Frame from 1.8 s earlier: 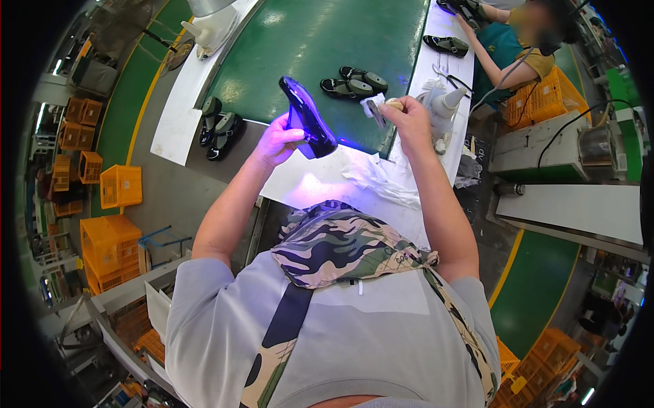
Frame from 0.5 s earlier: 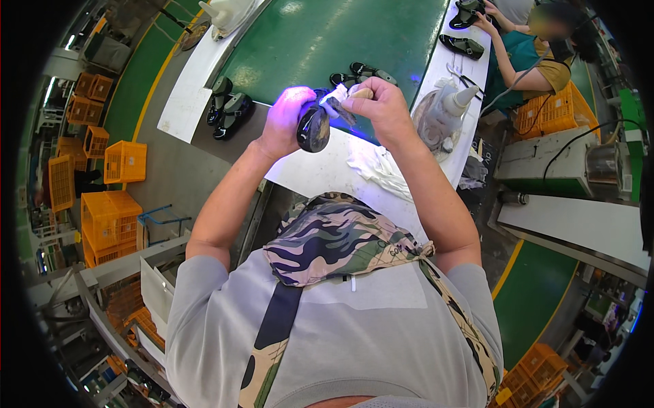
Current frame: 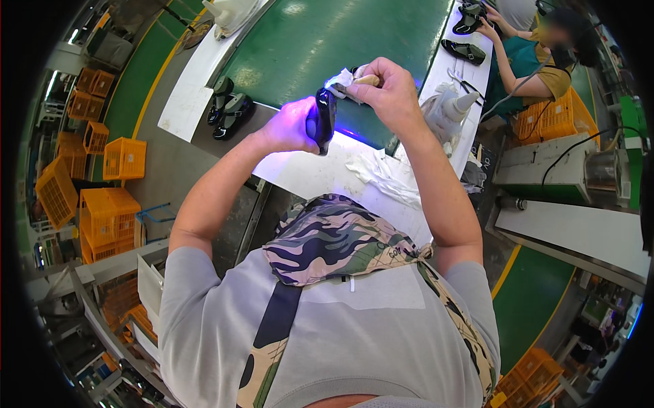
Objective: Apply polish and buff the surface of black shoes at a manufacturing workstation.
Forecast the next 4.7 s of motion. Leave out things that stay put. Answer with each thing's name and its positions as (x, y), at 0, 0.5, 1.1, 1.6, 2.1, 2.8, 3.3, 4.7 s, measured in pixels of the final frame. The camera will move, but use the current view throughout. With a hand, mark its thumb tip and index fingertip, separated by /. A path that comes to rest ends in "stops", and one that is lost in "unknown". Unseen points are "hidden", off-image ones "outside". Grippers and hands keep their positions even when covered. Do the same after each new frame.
cloth-wrapped brush: (347, 84) (341, 88) (329, 119) (324, 138) (302, 157) (274, 157) (310, 154) (410, 138)
glossy black shoe: (322, 119) (309, 129) (299, 127) (296, 151) (271, 170) (66, 309) hidden hidden
glossy black shoe: (220, 101) (220, 101) (220, 101) (220, 101) (220, 101) (220, 101) (220, 101) (222, 88)
left hand: (319, 149)/(323, 117) (313, 142)/(321, 122) (299, 116)/(306, 115) (286, 136)/(300, 138) (254, 164)/(282, 156) (62, 314)/(58, 314) (131, 200)/(131, 196) (243, 112)/(233, 91)
right hand: (352, 89)/(362, 83) (347, 93)/(358, 88) (335, 125)/(345, 115) (330, 143)/(341, 133) (312, 158)/(318, 147) (276, 157)/(280, 149) (313, 157)/(322, 151) (411, 144)/(422, 143)

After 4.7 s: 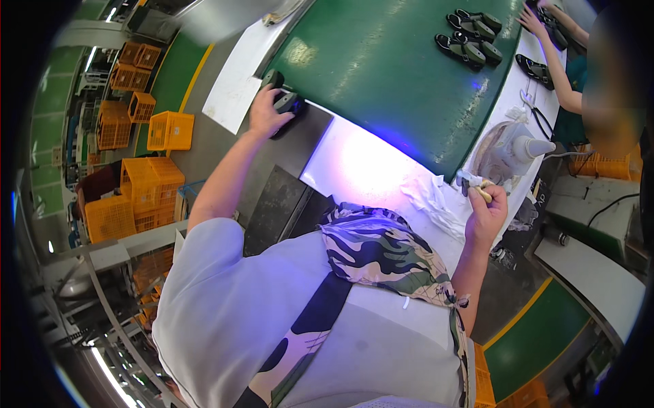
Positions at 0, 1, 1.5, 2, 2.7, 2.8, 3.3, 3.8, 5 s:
cloth-wrapped brush: (472, 185) (456, 190) (477, 241) (465, 201) (494, 188) (493, 185) (492, 179) (496, 188) (390, 126)
glossy black shoe: (286, 110) (346, 81) (317, 72) (344, 88) (461, 111) (445, 119) (386, 110) (373, 114) (342, 203)
glossy black shoe: (271, 85) (319, 62) (324, 68) (328, 74) (448, 79) (446, 86) stops
left hand: (294, 114)/(283, 90) (333, 90)/(340, 74) (309, 85)/(308, 57) (328, 91)/(322, 64) (436, 106)/(458, 101) (423, 112)/(444, 104) (399, 107)/(382, 92) (375, 115)/(375, 114) (351, 172)/(339, 159)
right hand: (472, 192)/(483, 192) (453, 198)/(462, 204) (478, 243)/(483, 250) (467, 203)/(474, 209) (492, 193)/(497, 193) (491, 189)/(496, 189) (495, 187)/(494, 185) (495, 190)/(500, 192) (391, 132)/(403, 123)

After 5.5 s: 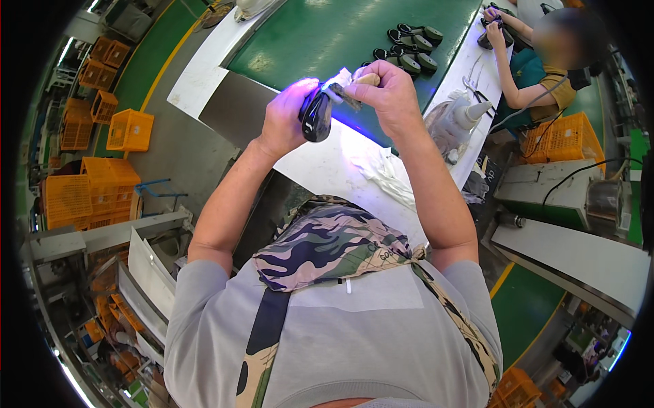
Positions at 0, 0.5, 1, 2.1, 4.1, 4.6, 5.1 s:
cloth-wrapped brush: (345, 87) (359, 68) (339, 85) (294, 135) (347, 134) (470, 205) (419, 100)
glossy black shoe: (316, 114) (326, 118) (312, 121) (276, 151) hidden hidden hidden
glossy black shoe: (394, 72) (394, 72) (394, 72) (394, 72) (394, 72) (367, 95) (327, 78)
left hand: (323, 109)/(317, 84) (319, 145)/(326, 119) (314, 138)/(322, 120) (262, 138)/(281, 139) (191, 214)/(192, 212) (381, 88)/(370, 100) (339, 102)/(336, 78)
right hand: (349, 90)/(359, 82) (361, 72)/(371, 66) (345, 91)/(354, 83) (299, 141)/(310, 129) (344, 138)/(355, 134) (467, 208)/(476, 211) (420, 106)/(429, 106)

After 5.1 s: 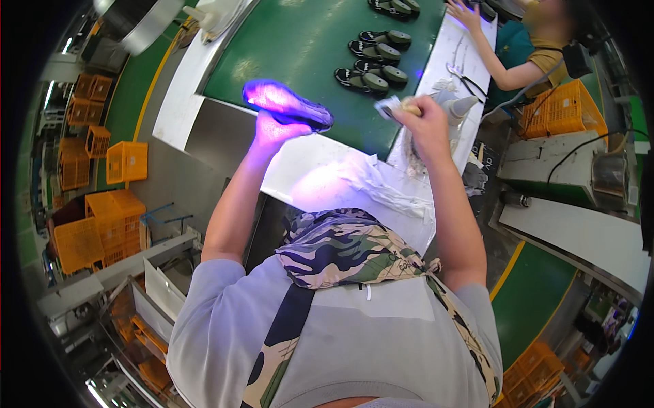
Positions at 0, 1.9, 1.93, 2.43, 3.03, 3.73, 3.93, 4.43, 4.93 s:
cloth-wrapped brush: (393, 108) (315, 99) (313, 100) (300, 130) (297, 155) (276, 146) (285, 152) (282, 126) (365, 130)
glossy black shoe: (288, 106) (274, 177) (271, 179) (254, 192) (247, 207) (170, 255) (150, 294) (180, 360) (170, 379)
left hand: (308, 126)/(301, 99) (296, 176)/(302, 148) (295, 176)/(302, 148) (276, 146)/(291, 136) (259, 149)/(277, 144) (185, 210)/(208, 182) (161, 251)/(162, 237) (169, 354)/(173, 351) (137, 189)/(131, 172)
right hand: (395, 115)/(405, 113) (321, 104)/(332, 97) (319, 105)/(331, 98) (304, 132)/(311, 122) (304, 160)/(312, 147) (286, 147)/(287, 136) (290, 153)/(297, 143) (288, 126)/(294, 119) (366, 134)/(373, 122)

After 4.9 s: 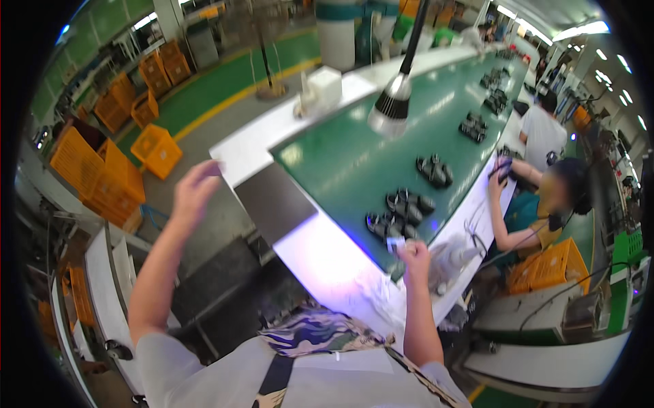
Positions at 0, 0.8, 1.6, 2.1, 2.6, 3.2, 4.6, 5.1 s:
cloth-wrapped brush: (399, 246) (430, 264) (429, 270) (428, 271) (401, 220) (358, 212) (359, 226) (354, 237)
glossy black shoe: (388, 228) (388, 228) (388, 228) (386, 220) (362, 225) (337, 232) (346, 235) (335, 240)
UV lamp: (391, 106) (409, 95) (401, 113) stops
left hand: (216, 180)/(217, 163) (432, 121)/(428, 87) (384, 222)/(378, 229) (378, 226)/(380, 227) (358, 229)/(363, 209) (333, 222)/(338, 207) (337, 237)/(342, 233) (333, 223)/(340, 230)
right hand: (398, 249)/(407, 242) (428, 267)/(436, 267) (428, 273)/(436, 275) (429, 273)/(436, 276) (400, 220)/(408, 219) (362, 215)/(368, 212) (362, 229)/(371, 227) (356, 241)/(366, 238)

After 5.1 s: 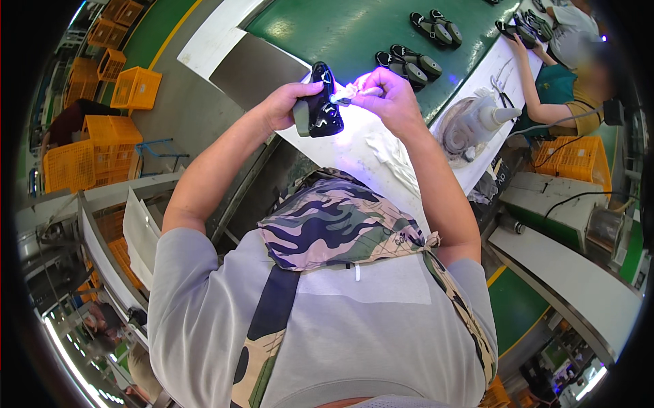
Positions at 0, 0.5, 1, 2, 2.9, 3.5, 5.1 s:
cloth-wrapped brush: (350, 95) (332, 109) (313, 100) (403, 117) (450, 99) (356, 69) (333, 89)
glossy black shoe: (321, 102) (302, 120) (214, 150) hidden hidden hidden hidden
glossy black shoe: (430, 66) (430, 66) (430, 66) (430, 66) (388, 67) (313, 107) (308, 102)
left hand: (322, 83)/(333, 91) (294, 103)/(308, 110) (197, 150)/(213, 131) (323, 98)/(327, 108) (387, 109)/(398, 83) (319, 94)/(318, 75) (306, 100)/(321, 96)
right hand: (354, 100)/(366, 95) (337, 115)/(351, 106) (316, 105)/(325, 96) (403, 122)/(415, 123) (450, 102)/(458, 104) (357, 71)/(371, 69) (339, 91)/(353, 87)

